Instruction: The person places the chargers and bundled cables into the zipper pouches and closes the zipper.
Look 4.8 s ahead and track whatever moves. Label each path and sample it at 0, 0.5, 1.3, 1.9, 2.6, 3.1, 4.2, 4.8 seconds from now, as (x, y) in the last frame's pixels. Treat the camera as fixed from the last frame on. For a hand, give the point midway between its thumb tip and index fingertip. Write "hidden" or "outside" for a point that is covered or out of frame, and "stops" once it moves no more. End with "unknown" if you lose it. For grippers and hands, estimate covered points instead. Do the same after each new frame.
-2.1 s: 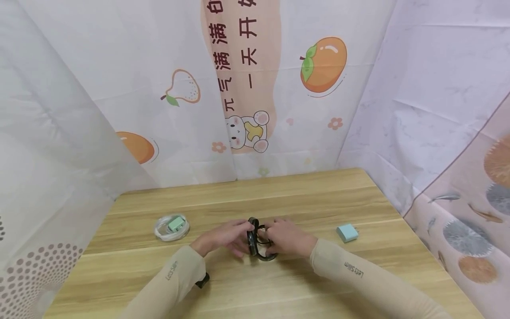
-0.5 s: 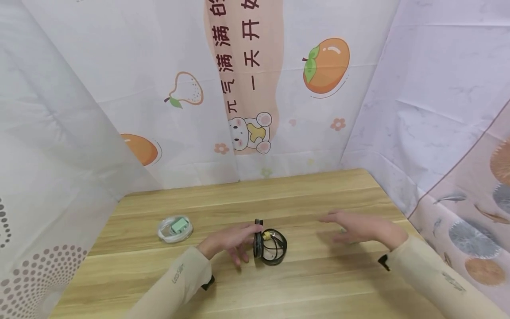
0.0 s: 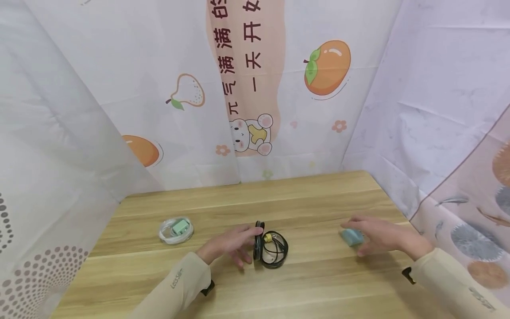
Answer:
light blue charger: (352, 237) (352, 236) (343, 236) (322, 232) (290, 235) (274, 239) (274, 242) (275, 244)
right hand: (349, 243) (351, 243) (339, 240) (318, 236) (285, 239) (268, 245) (266, 248) (267, 250)

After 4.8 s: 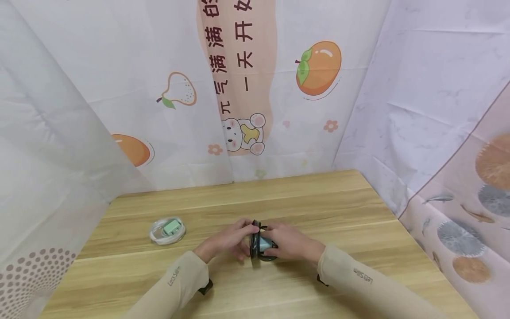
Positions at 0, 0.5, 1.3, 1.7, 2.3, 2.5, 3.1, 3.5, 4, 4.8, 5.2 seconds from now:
black-rimmed clear zipper pouch: (262, 242) (262, 240) (265, 241) (265, 240) (265, 239) (266, 240) (265, 239) (265, 239) (262, 239) (249, 217) (248, 214)
light blue charger: (267, 243) (268, 242) (266, 242) (265, 240) (266, 239) (266, 240) (266, 240) (266, 240) (260, 239) (251, 218) (251, 215)
left hand: (255, 229) (254, 224) (259, 241) (257, 240) (256, 236) (256, 235) (259, 237) (261, 239) (260, 234) (248, 211) (243, 211)
right hand: (259, 249) (259, 245) (265, 225) (266, 240) (265, 238) (266, 239) (265, 238) (266, 235) (262, 230) (266, 214) (262, 229)

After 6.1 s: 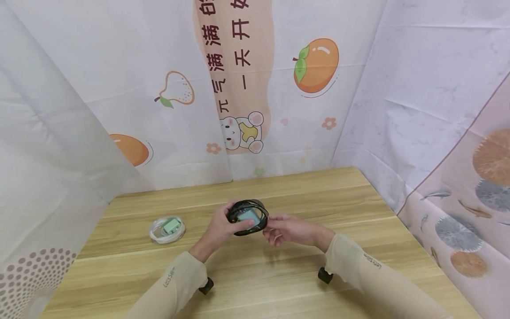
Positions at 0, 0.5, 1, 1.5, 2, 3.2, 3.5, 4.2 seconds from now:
left hand: (249, 214) (250, 216) (252, 222) (251, 214) (250, 208) (255, 225) (256, 227) (255, 229)
right hand: (261, 230) (263, 233) (270, 228) (271, 216) (270, 210) (271, 226) stops

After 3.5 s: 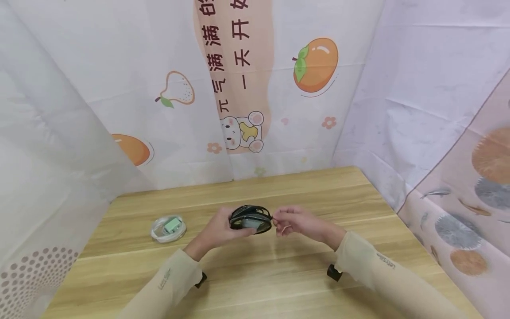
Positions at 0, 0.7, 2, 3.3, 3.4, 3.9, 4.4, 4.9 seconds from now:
black-rimmed clear zipper pouch: (250, 220) (255, 221) (253, 215) (253, 220) (252, 222) (255, 231) (254, 222) (253, 227)
light blue charger: (249, 223) (254, 224) (255, 217) (252, 221) (252, 223) (253, 235) (253, 224) (252, 229)
coiled black cable with yellow tie: hidden hidden (260, 214) (260, 217) (260, 219) (263, 232) (262, 225) (261, 232)
left hand: (256, 225) (255, 228) (250, 214) (252, 219) (252, 221) (256, 235) (253, 220) (253, 226)

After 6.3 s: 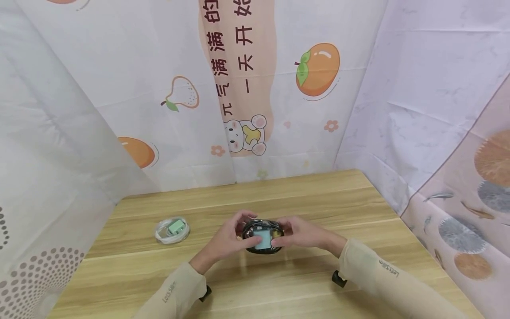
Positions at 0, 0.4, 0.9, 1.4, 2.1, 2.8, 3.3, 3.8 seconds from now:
black-rimmed clear zipper pouch: (263, 237) (263, 241) (263, 242) (263, 240) (255, 226) (216, 206) (194, 209) (198, 212)
light blue charger: (262, 239) (262, 243) (262, 243) (261, 240) (254, 226) (214, 206) (191, 210) (197, 213)
coiled black cable with yellow tie: (273, 235) (273, 238) (272, 238) (271, 236) (263, 222) (221, 203) (198, 204) (202, 208)
left hand: (258, 230) (261, 236) (264, 246) (262, 243) (254, 229) (214, 209) (191, 211) (195, 213)
right hand: (267, 239) (269, 246) (268, 244) (267, 240) (264, 220) (277, 209) (298, 199) (311, 197)

